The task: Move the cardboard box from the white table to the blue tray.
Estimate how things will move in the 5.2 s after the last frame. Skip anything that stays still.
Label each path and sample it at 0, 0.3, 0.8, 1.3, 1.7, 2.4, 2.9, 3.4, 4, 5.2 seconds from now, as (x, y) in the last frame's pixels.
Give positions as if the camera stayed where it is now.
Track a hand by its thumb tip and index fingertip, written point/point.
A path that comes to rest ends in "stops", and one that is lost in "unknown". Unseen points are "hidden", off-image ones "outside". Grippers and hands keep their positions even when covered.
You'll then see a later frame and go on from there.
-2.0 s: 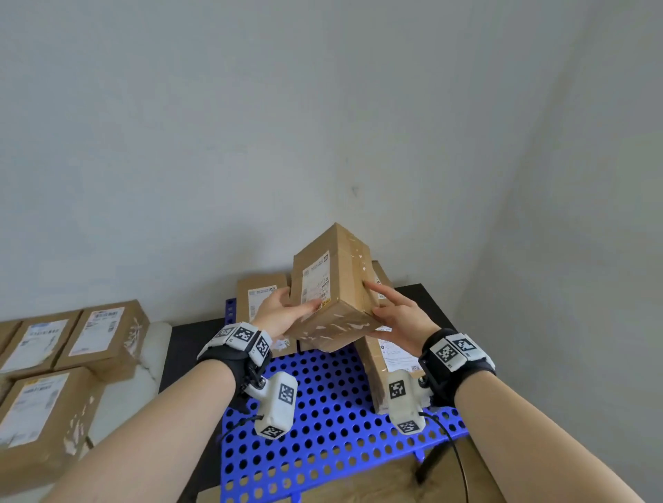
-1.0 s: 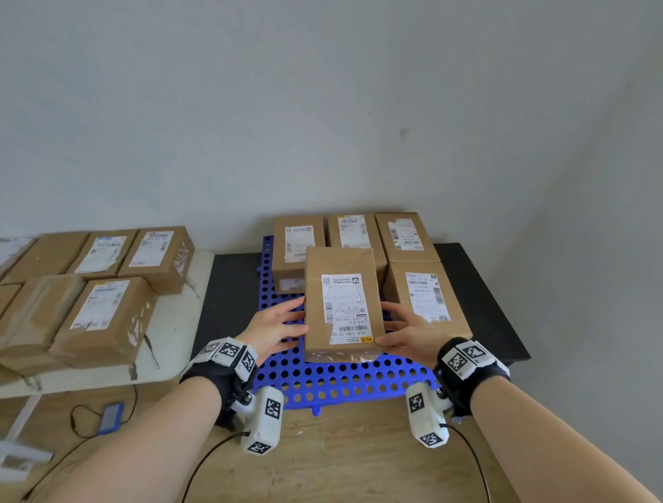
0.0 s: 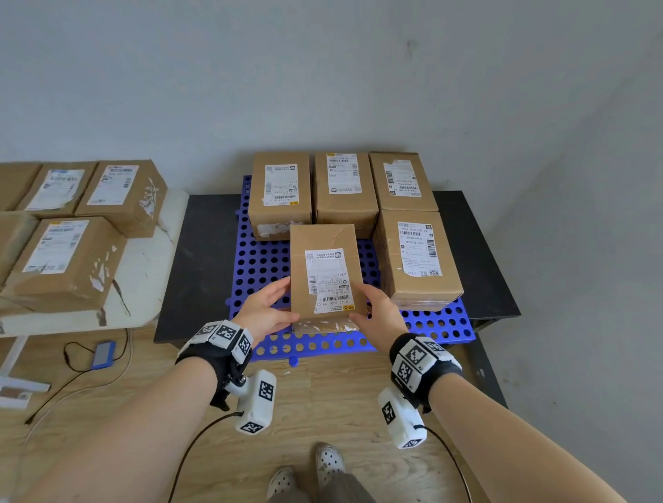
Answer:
cardboard box with overlapping labels: (325, 278) (334, 272) (348, 263) stops
left hand: (296, 319)/(290, 277) (307, 311)/(301, 270) (322, 298)/(316, 267) (309, 287)/(298, 269) (182, 268)/(176, 262) outside outside outside outside outside
right hand: (350, 314)/(354, 280) (369, 305)/(362, 279) (385, 293)/(379, 271) (380, 285)/(369, 262) (264, 249)/(252, 231) outside outside outside outside outside

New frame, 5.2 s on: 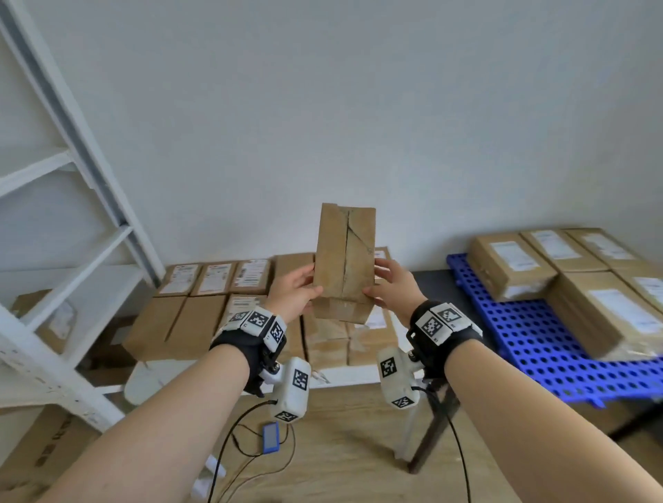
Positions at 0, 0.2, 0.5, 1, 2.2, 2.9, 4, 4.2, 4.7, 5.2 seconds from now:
cardboard box with yellowed label: (345, 261) (405, 269) (488, 260) (555, 233) (585, 257) (562, 304) (559, 321) (561, 316) stops
left hand: (318, 287)/(309, 260) (383, 294)/(376, 265) (473, 280)/(470, 251) (541, 248)/(537, 224) (622, 256)/(554, 261) (562, 321)/(547, 312) (574, 358)/(535, 322) (570, 352)/(537, 320) (552, 343)/(538, 315) (519, 305)/(503, 302)
right hand: (359, 290)/(366, 263) (426, 301)/(432, 273) (521, 287)/(525, 262) (589, 251)/(592, 229) (656, 253)/(637, 231) (619, 321)/(603, 295) (609, 340)/(593, 314) (617, 343)/(602, 316) (618, 326)/(604, 313) (562, 298)/(550, 295)

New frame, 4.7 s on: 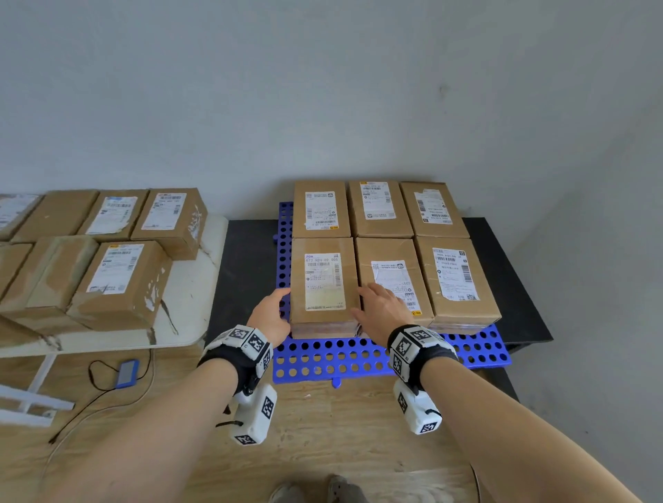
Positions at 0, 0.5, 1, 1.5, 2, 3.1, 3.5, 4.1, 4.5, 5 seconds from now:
cardboard box with loose tape: (121, 283) (121, 283) (121, 283) (121, 283) (116, 283) (160, 225) (319, 209) (444, 171) (454, 172) (455, 179)
left hand: (285, 320)/(289, 287) (210, 283)/(209, 276) (41, 322)/(52, 315) (59, 323)/(70, 316) (67, 322)/(78, 318) (98, 264)/(112, 243) (269, 243)/(273, 224) (411, 203)/(404, 182) (431, 196)/(420, 182) (431, 203)/(419, 191)
right hand: (353, 306)/(358, 288) (278, 275)/(283, 267) (118, 298)/(136, 290) (120, 301)/(138, 286) (130, 306)/(156, 286) (186, 281)/(204, 243) (344, 264)/(355, 224) (466, 217)/(469, 190) (475, 199)/(473, 182) (471, 204)/(466, 189)

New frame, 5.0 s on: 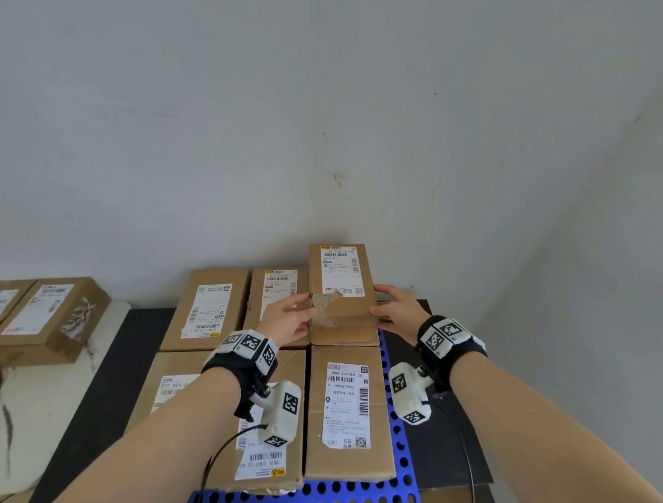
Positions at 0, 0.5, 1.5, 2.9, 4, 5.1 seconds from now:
cardboard box with wide clear tape: outside outside outside outside outside (109, 332)
left hand: (316, 314)/(310, 294) (312, 305)/(309, 291) (42, 385)/(48, 381) outside outside (18, 387)/(43, 348)
right hand: (370, 311)/(372, 288) (367, 308)/(371, 288) (132, 353)/(150, 341) outside outside (76, 399)/(113, 342)

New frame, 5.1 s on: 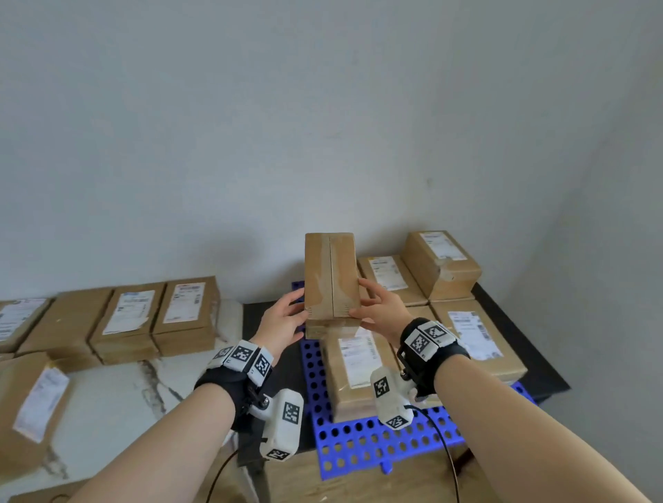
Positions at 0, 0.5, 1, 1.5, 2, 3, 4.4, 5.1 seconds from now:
cardboard box with wide clear tape: (331, 283) (378, 266) (359, 258) (369, 256) (385, 264) (396, 266) stops
left hand: (302, 315)/(304, 291) (367, 287)/(358, 264) (354, 285)/(343, 279) (361, 283)/(346, 263) (380, 281)/(364, 263) (394, 274)/(376, 260) (127, 401)/(122, 396) outside
right hand: (347, 317)/(350, 283) (407, 294)/(404, 267) (402, 283)/(395, 253) (396, 261)/(398, 257) (407, 280)/(413, 261) (434, 271)/(424, 258) (200, 370)/(206, 360) (17, 406)/(33, 396)

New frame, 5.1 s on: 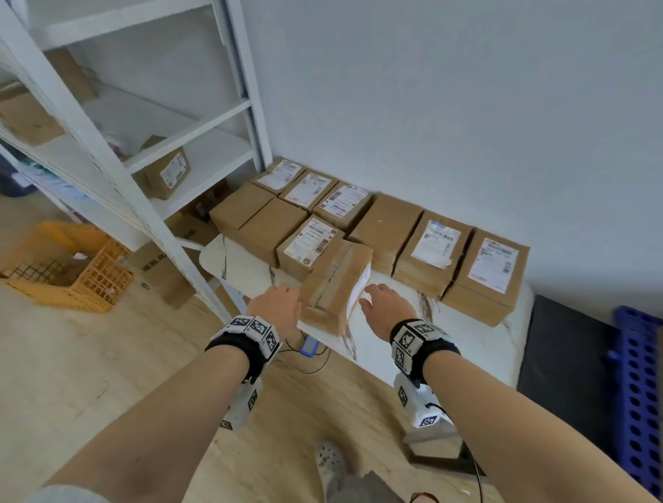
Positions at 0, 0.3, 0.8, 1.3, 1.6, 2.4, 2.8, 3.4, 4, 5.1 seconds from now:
cardboard box with taped seam: (337, 284) (336, 282) (335, 284) (382, 297) (476, 321) outside outside outside outside outside
left hand: (300, 298)/(298, 295) (305, 289)/(303, 280) (302, 295)/(312, 277) (334, 309)/(354, 283) (422, 342)/(447, 302) outside outside outside outside outside
right hand: (362, 295)/(365, 289) (346, 297)/(359, 278) (338, 312)/(356, 289) (378, 337)/(401, 305) (472, 379)/(513, 343) outside outside outside outside outside

